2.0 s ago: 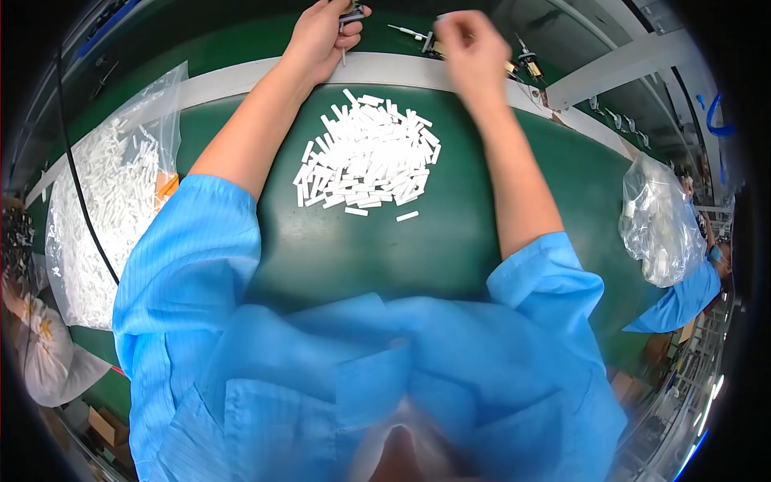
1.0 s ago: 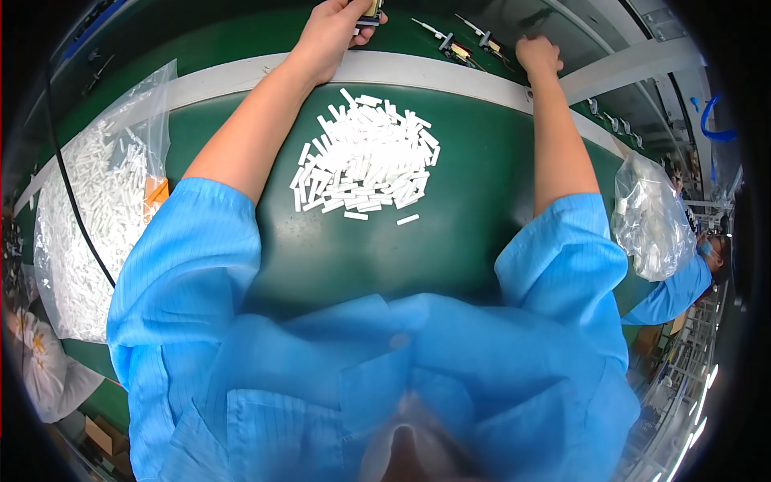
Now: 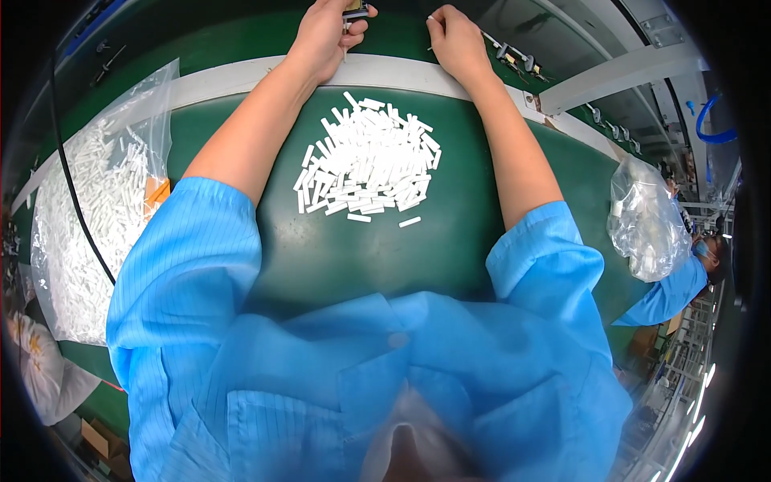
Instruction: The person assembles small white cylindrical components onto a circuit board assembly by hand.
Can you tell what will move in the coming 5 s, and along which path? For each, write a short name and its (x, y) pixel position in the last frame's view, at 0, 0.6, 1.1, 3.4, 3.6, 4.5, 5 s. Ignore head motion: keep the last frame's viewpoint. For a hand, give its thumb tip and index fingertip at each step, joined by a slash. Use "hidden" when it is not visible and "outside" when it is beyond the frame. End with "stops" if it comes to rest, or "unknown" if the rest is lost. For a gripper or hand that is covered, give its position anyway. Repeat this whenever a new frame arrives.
small motor assembly with shaft: (355, 12) (356, 14) (356, 10) (502, 45) stops
small motor assembly with shaft: (102, 71) (102, 71) (102, 71) (102, 71) (146, 35) outside outside
white plastic sleeve: hidden (396, 19) (387, 47) (488, 34) stops
white plastic sleeve: hidden hidden hidden (363, 97) (375, 64) (379, 57) (396, 38)
left hand: outside outside outside outside (160, 26)/(137, 36) (259, 0)/outside outside
right hand: (426, 19)/(436, 13) (391, 26)/(385, 26) (369, 52)/(372, 52) (368, 102)/(376, 98) (375, 78)/(378, 77) (372, 65)/(376, 67) (378, 52)/(377, 52)

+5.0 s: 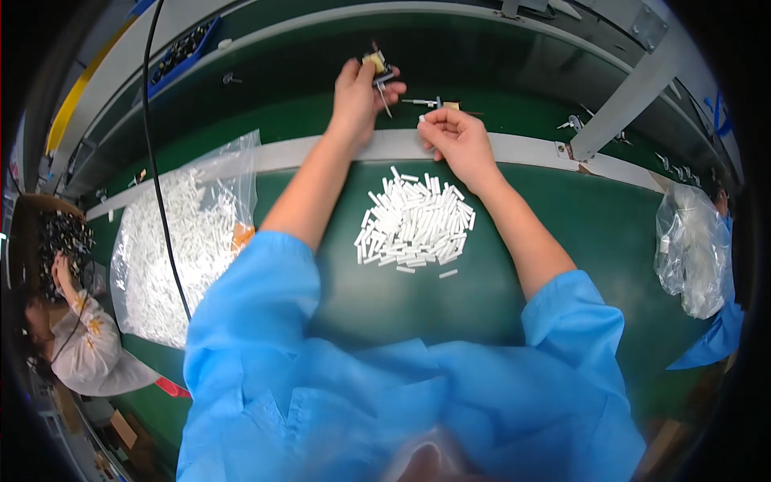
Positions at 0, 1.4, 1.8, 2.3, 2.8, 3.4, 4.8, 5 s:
small motor assembly with shaft: (378, 66) (422, 88) (418, 82) (484, 107) stops
small motor assembly with shaft: (229, 80) (229, 80) (229, 80) (229, 80) (263, 65) (291, 55) (399, 90) (401, 89)
white plastic sleeve: (422, 118) (435, 107) (427, 109) (475, 111) stops
left hand: (369, 62)/(380, 63) (410, 79)/(421, 84) (411, 77)/(414, 79) (324, 46)/(310, 40) (276, 56)/(258, 51) (290, 51)/(278, 36) (382, 68)/(388, 61) (384, 68)/(392, 64)
right hand: (420, 126)/(420, 125) (427, 112)/(431, 108) (426, 119)/(428, 112) (399, 162)/(401, 159) (405, 161)/(407, 161) (408, 172)/(408, 170) (410, 131)/(412, 136) (408, 130)/(410, 136)

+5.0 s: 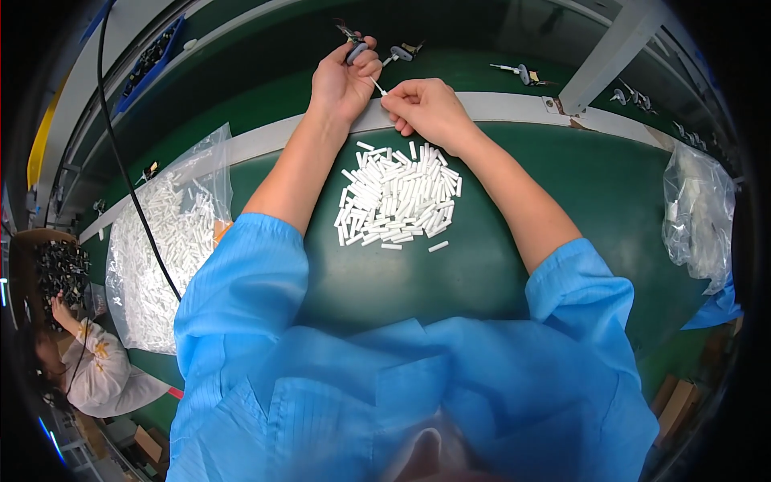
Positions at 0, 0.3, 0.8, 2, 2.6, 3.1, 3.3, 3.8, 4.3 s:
small motor assembly with shaft: (354, 46) (389, 47) (388, 52) (392, 65) (415, 63) stops
small motor assembly with shaft: (151, 170) (151, 170) (151, 170) (151, 170) (151, 170) (179, 145) (178, 145) (364, 36) (359, 43)
white plastic sleeve: (384, 93) (405, 65) (401, 71) hidden (397, 63) stops
white plastic sleeve: hidden hidden hidden (416, 139) (409, 110) (402, 89) (386, 96) stops
left hand: (351, 44)/(359, 38) (385, 47)/(402, 49) (390, 48)/(406, 53) (386, 67)/(390, 50) (362, 47)/(366, 34) (171, 153)/(180, 136) (179, 147)/(182, 138) (359, 33)/(369, 33) (365, 39)/(372, 36)
right hand: (383, 101)/(387, 108) (409, 72)/(405, 76) (403, 86)/(406, 79) (428, 140)/(428, 133) (400, 90)/(397, 89) (400, 99)/(397, 85) (385, 105)/(382, 88) (387, 94)/(388, 99) (391, 101)/(394, 104)

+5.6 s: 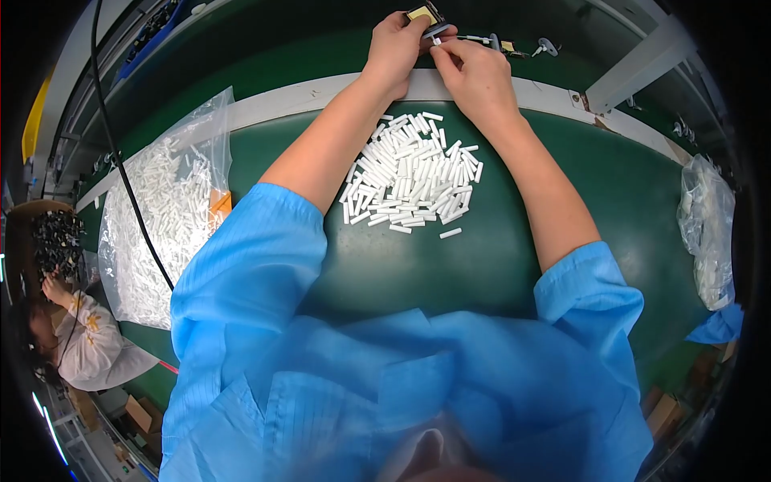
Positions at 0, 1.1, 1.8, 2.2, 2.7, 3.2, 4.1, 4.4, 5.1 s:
small motor assembly with shaft: (428, 22) (430, 42) (467, 82) stops
white plastic sleeve: (436, 41) hidden (444, 77) stops
left hand: (425, 18)/(434, 18) (422, 32)/(421, 34) (393, 179)/(388, 93) (416, 205)/(389, 115) (392, 96)/(374, 61) (411, 75)/(420, 67) (400, 57)/(417, 63) (397, 58)/(417, 66) (407, 58)/(422, 70)
right hand: (435, 53)/(440, 50) (426, 98)/(430, 92) (425, 111)/(440, 81) (399, 80)/(401, 57) (468, 181)/(469, 150) (472, 131)/(471, 121) (450, 175)/(456, 165) (451, 109)/(453, 99) (462, 107)/(458, 100)

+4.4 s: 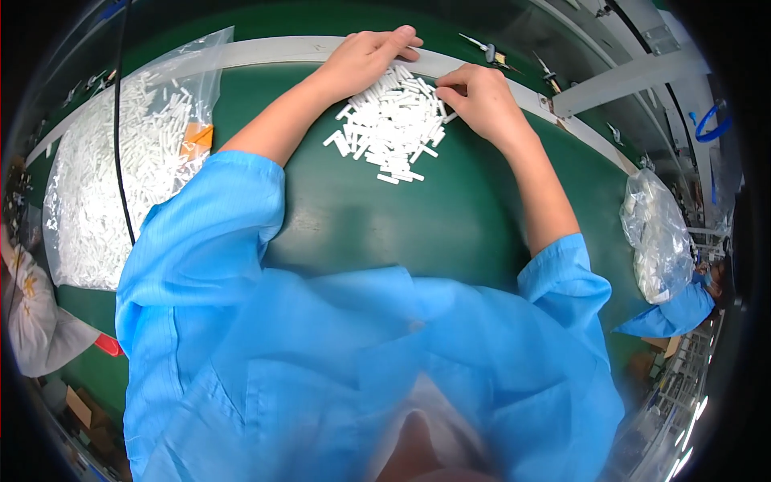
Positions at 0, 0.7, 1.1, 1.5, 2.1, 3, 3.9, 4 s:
small motor assembly with shaft: hidden hidden hidden hidden hidden (160, 20) outside outside
white plastic sleeve: hidden hidden hidden hidden (445, 38) (430, 33) (421, 41) (419, 41)
left hand: (410, 33)/(416, 45) (419, 35)/(420, 50) (410, 33)/(414, 48) (409, 34)/(414, 49) (397, 5)/outside (160, 20)/(158, 17) outside outside
right hand: (441, 87)/(442, 79) (450, 88)/(446, 82) (440, 84)/(438, 80) (436, 77)/(436, 71) (444, 45)/(442, 37) (420, 44)/(419, 35) (408, 49)/(407, 52) (408, 49)/(407, 52)

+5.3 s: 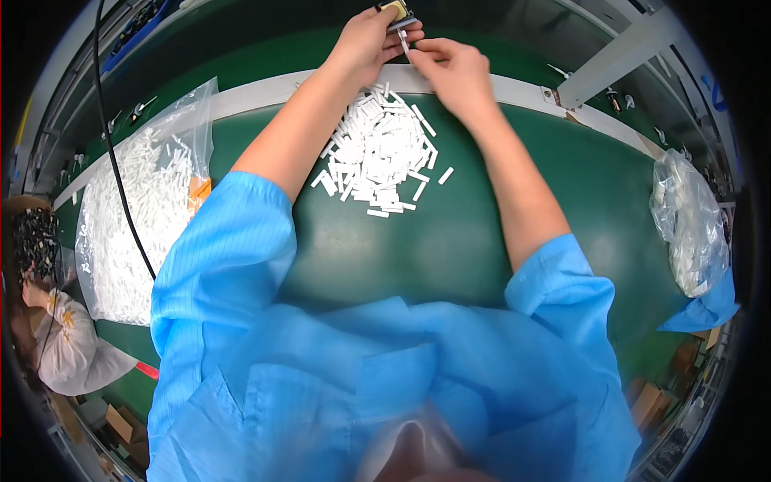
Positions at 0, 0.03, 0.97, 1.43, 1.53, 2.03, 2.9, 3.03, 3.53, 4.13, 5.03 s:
small motor assembly with shaft: (398, 14) (394, 12) (392, 39) stops
small motor assembly with shaft: (139, 110) (139, 110) (139, 110) (183, 60) (193, 50) (248, 10) (358, 10) (357, 12) (390, 20) (366, 31) (381, 47)
white plastic sleeve: (404, 40) (399, 39) (373, 39) stops
white plastic sleeve: hidden hidden (408, 55) (406, 56) (405, 56) (411, 51) (388, 61) (386, 60) (408, 38) (389, 40) (361, 44)
left hand: (388, 8)/(401, 16) (384, 8)/(396, 14) (159, 66)/(151, 75) (161, 77)/(145, 99) (158, 77)/(142, 98) (260, 5)/(261, 6) (353, 1)/(361, 4) (355, 2)/(364, 4) (394, 16)/(411, 22) (369, 16)/(357, 16) (153, 89)/(138, 102)
right hand: (414, 53)/(420, 51) (419, 54)/(425, 53) (418, 70)/(418, 62) (405, 64)/(405, 58) (402, 64)/(405, 58) (410, 56)/(413, 54) (386, 70)/(388, 68) (385, 70)/(388, 68) (411, 48)/(415, 43) (398, 89)/(403, 86) (401, 87)/(402, 84)

